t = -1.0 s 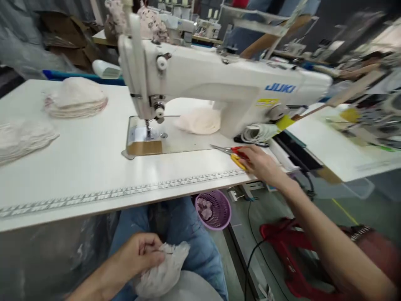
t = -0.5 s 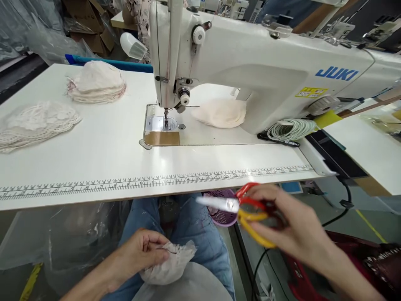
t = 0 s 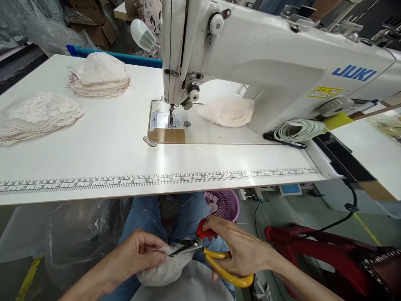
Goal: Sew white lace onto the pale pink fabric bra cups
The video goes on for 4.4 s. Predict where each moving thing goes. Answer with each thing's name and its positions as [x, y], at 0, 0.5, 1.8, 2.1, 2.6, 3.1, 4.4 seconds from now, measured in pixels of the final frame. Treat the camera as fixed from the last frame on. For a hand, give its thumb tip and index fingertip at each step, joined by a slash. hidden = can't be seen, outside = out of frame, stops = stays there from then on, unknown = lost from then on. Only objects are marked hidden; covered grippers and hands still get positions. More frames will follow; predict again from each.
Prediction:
red and yellow scissors: [210, 251] [205, 251] [203, 253] [203, 253] [203, 253] [202, 253] [217, 238]
pale pink bra cup with white lace: [167, 263] [163, 261] [161, 265] [161, 265] [161, 266] [162, 267] [163, 271]
left hand: [172, 258]/[173, 261] [171, 251]/[173, 257] [170, 252]/[169, 268] [169, 250]/[160, 274] [170, 251]/[160, 270] [170, 251]/[157, 270] [167, 254]/[172, 259]
right hand: [212, 280]/[203, 237] [208, 274]/[202, 242] [207, 263]/[202, 246] [202, 274]/[200, 249] [205, 270]/[199, 247] [202, 275]/[200, 245] [212, 248]/[214, 230]

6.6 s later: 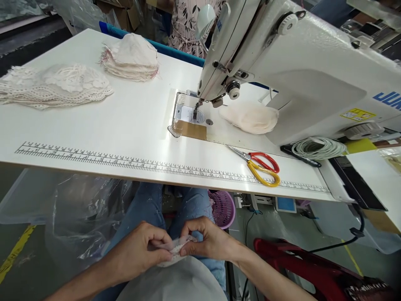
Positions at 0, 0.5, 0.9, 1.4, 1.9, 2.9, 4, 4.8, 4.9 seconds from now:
right hand: [179, 256]/[182, 250] [179, 257]/[181, 244] [177, 252]/[179, 247] [183, 262]/[179, 247] [179, 259]/[177, 249] [177, 256]/[180, 252] [188, 251]/[188, 250] stops

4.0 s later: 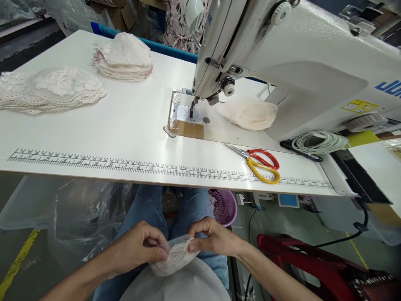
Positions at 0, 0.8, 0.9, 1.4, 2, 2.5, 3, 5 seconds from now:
pale pink bra cup with white lace: [173, 256] [174, 253] [174, 253] [176, 253] [175, 255] [168, 254] [165, 241] [190, 154]
left hand: [172, 257]/[170, 262] [166, 258]/[163, 264] [165, 258]/[166, 263] [173, 264]/[170, 268] [166, 258]/[170, 266] [167, 255]/[168, 265] [158, 229]/[164, 229] [206, 144]/[196, 139]
right hand: [187, 252]/[188, 251] [184, 250]/[186, 246] [186, 251]/[188, 247] [186, 254]/[188, 249] [188, 257]/[188, 249] [179, 258]/[179, 252] [183, 241]/[183, 236] [264, 144]/[272, 129]

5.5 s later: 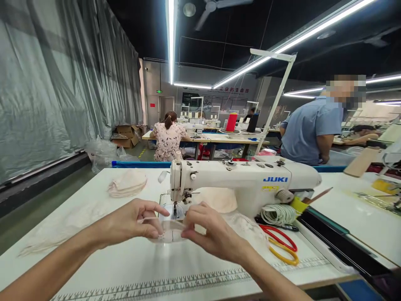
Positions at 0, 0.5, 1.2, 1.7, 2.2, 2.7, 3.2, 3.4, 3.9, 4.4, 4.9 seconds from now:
pale pink bra cup with white lace: [168, 230] [162, 264] [159, 260] [166, 261] [165, 263] [164, 260] [166, 261] [167, 260] [164, 259] [169, 229] [172, 209]
left hand: [163, 237]/[168, 222] [152, 290]/[170, 294] [156, 291]/[170, 289] [159, 285]/[169, 288] [161, 280]/[169, 289] [161, 277]/[170, 281] [161, 290]/[171, 282] [159, 289]/[171, 284] [167, 285]/[172, 286] [174, 249]/[177, 247] [180, 220]/[177, 215]
right hand: [181, 235]/[185, 237] [173, 274]/[170, 271] [174, 273]/[171, 282] outside outside outside outside/[177, 300] [174, 295]/[178, 298] [173, 278]/[180, 279] [177, 236]/[178, 225] [184, 208]/[183, 210]

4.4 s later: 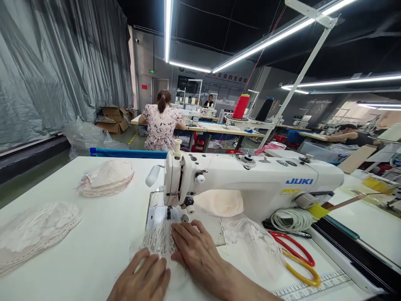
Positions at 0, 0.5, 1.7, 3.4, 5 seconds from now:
pale pink bra cup with white lace: [160, 247] [164, 214] [163, 217] hidden hidden
pale pink bra cup with white lace: [257, 245] [257, 245] [257, 245] [257, 245] [224, 269]
left hand: [168, 290]/[171, 275] [175, 231]/[171, 224] [164, 234]/[164, 240] unknown
right hand: [171, 253]/[173, 238] [180, 211]/[179, 213] [179, 236]/[175, 230] unknown

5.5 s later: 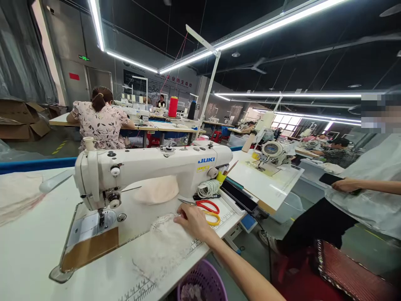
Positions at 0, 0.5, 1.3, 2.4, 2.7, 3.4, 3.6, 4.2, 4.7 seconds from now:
pale pink bra cup with white lace: [164, 244] [171, 282] outside outside outside outside outside outside outside
right hand: [177, 217]/[180, 216] [167, 285]/[161, 277] outside outside outside outside outside outside outside

